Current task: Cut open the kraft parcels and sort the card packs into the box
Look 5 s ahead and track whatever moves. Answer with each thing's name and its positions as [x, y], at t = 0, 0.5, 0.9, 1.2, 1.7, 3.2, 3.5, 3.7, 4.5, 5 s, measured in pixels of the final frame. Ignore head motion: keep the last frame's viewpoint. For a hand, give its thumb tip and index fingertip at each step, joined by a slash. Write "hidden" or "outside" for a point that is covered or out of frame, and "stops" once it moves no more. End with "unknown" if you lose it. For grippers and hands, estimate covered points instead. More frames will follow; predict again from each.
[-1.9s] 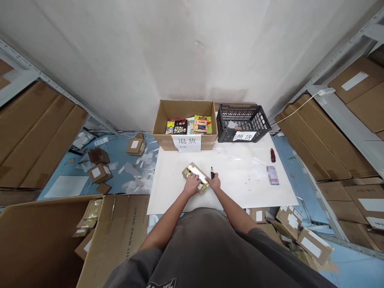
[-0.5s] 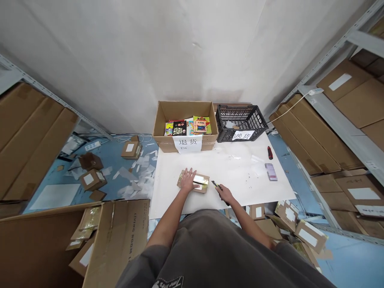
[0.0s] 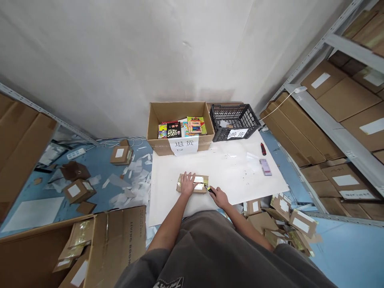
small kraft parcel with white label: [193, 184] [191, 185] [192, 185] [197, 186] [203, 187] [198, 180] [194, 176] stops
black and yellow utility knife: [212, 191] [223, 188] [220, 185] [218, 185] [214, 182] [213, 184] [207, 183] [204, 184] [192, 169] [206, 196]
left hand: [199, 181]/[195, 174] [197, 182]/[194, 174] [196, 180]/[188, 176] [201, 182]/[191, 180] [202, 190]/[193, 183] [196, 188]/[193, 181] [188, 183]/[185, 179] [190, 180]/[184, 170] [192, 189]/[187, 170] [192, 188]/[187, 170]
right hand: [210, 193]/[210, 186] [222, 189]/[223, 187] [221, 178]/[221, 183] [215, 180]/[216, 183] [208, 180]/[212, 180] [209, 179]/[210, 180] [204, 180]/[204, 179] [200, 181]/[202, 180] [192, 176]/[191, 167] [201, 196]/[199, 191]

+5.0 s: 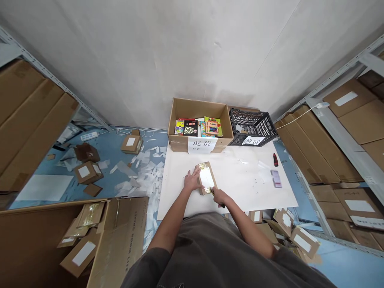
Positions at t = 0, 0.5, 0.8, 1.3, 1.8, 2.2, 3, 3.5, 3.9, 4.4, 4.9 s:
small kraft parcel with white label: [206, 178] [213, 182] [215, 182] [211, 186] [211, 184] [211, 185] [210, 184] [210, 184] [211, 184] [211, 185] [212, 181]
black and yellow utility knife: [218, 198] [232, 183] [231, 181] [230, 183] [230, 188] [231, 194] [235, 198] [235, 200] [229, 199] [242, 192] [228, 185]
left hand: [204, 188]/[201, 169] [216, 193]/[208, 177] [220, 199]/[222, 185] [216, 198]/[218, 188] [216, 198]/[217, 186] [215, 199]/[217, 188] [215, 197]/[216, 188] [216, 189]/[215, 174] [217, 183]/[215, 175] [216, 185]/[215, 177] [215, 180]/[208, 174]
right hand: [212, 197]/[211, 192] [226, 187]/[231, 179] [223, 186]/[231, 178] [228, 182]/[227, 179] [227, 190]/[231, 191] [228, 192]/[232, 195] [234, 195]/[235, 202] [235, 197]/[234, 202] [229, 198]/[229, 199] [240, 193]/[242, 193] [224, 184]/[227, 185]

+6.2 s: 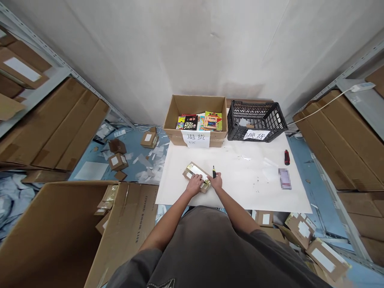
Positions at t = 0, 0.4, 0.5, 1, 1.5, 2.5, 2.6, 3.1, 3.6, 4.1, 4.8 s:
small kraft parcel with white label: [197, 177] [197, 177] [197, 177] [197, 177] [198, 177] [198, 177] [198, 177] [194, 176] [195, 177] [186, 174] [191, 175]
black and yellow utility knife: [214, 174] [216, 186] [215, 187] [217, 192] [215, 191] [224, 189] [221, 188] [233, 188] [240, 188] stops
left hand: [201, 190]/[204, 183] [199, 191]/[203, 182] [199, 190]/[203, 182] [201, 188]/[204, 177] [203, 181]/[204, 170] [204, 178]/[203, 169] [203, 178]/[203, 169] [194, 175]/[187, 170] [194, 175]/[188, 171] [177, 173]/[178, 171] [186, 182]/[186, 176]
right hand: [208, 176]/[215, 174] [212, 184]/[213, 187] [212, 187]/[215, 190] [213, 189]/[217, 197] [214, 189]/[215, 195] [222, 188]/[225, 187] [222, 187]/[223, 187] [235, 183]/[234, 185] [218, 180]/[221, 177] [195, 173]/[198, 167] [199, 175]/[200, 176]

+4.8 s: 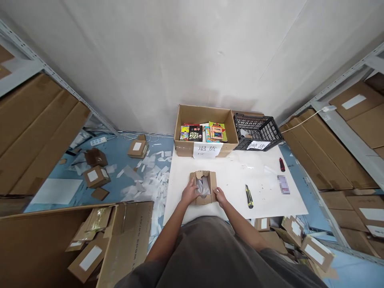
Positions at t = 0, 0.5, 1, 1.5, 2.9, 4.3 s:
small kraft parcel with white label: [203, 187] [196, 190] [199, 189] [197, 189] [186, 179] [186, 179]
translucent plastic wrap: [203, 186] [203, 186] [197, 187] [196, 190] [226, 187] [244, 182]
left hand: [201, 196]/[198, 190] [200, 207]/[197, 194] [201, 205]/[196, 193] [200, 205]/[191, 190] [215, 196]/[212, 187] [221, 192]/[219, 192]
right hand: [213, 188]/[213, 188] [207, 186]/[207, 186] [198, 194]/[195, 183] [189, 188]/[189, 185] [219, 190]/[218, 183] [242, 193]/[240, 184]

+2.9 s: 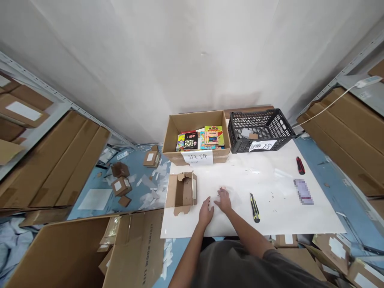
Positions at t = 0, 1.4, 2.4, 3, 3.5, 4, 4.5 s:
pink card pack with colorful picture: hidden [217, 199] [219, 174] [213, 176] [210, 173] [211, 176] [214, 172]
translucent plastic wrap: [222, 198] [246, 192] hidden hidden hidden hidden hidden
left hand: [211, 209]/[208, 199] [219, 203]/[218, 203] [217, 195]/[212, 182] [207, 197]/[202, 176] [212, 193]/[205, 176] [205, 193]/[202, 177] [207, 190]/[202, 176]
right hand: [217, 201]/[216, 193] [245, 204]/[243, 193] [233, 197]/[232, 176] [221, 200]/[220, 180] [214, 201]/[210, 181] [225, 192]/[223, 174] [222, 193]/[221, 175]

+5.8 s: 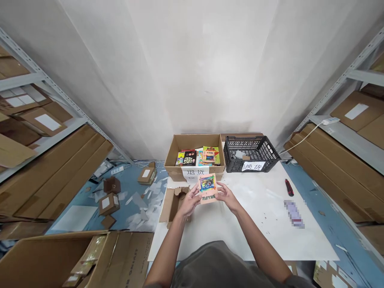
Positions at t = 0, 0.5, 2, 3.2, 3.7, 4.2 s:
small kraft parcel with white label: [174, 204] [174, 204] [174, 204] [183, 207] [188, 210] [193, 211]
pink card pack with colorful picture: [208, 189] [208, 169] [197, 157] hidden hidden hidden
translucent plastic wrap: hidden hidden [213, 215] hidden [184, 208] [191, 207]
left hand: [202, 195]/[200, 181] [201, 169]/[198, 162] [202, 226]/[207, 220] [164, 218]/[170, 211] [172, 226]/[178, 219] [180, 227]/[185, 227]
right hand: [216, 195]/[217, 183] [211, 170]/[213, 163] [228, 223]/[225, 210] unknown

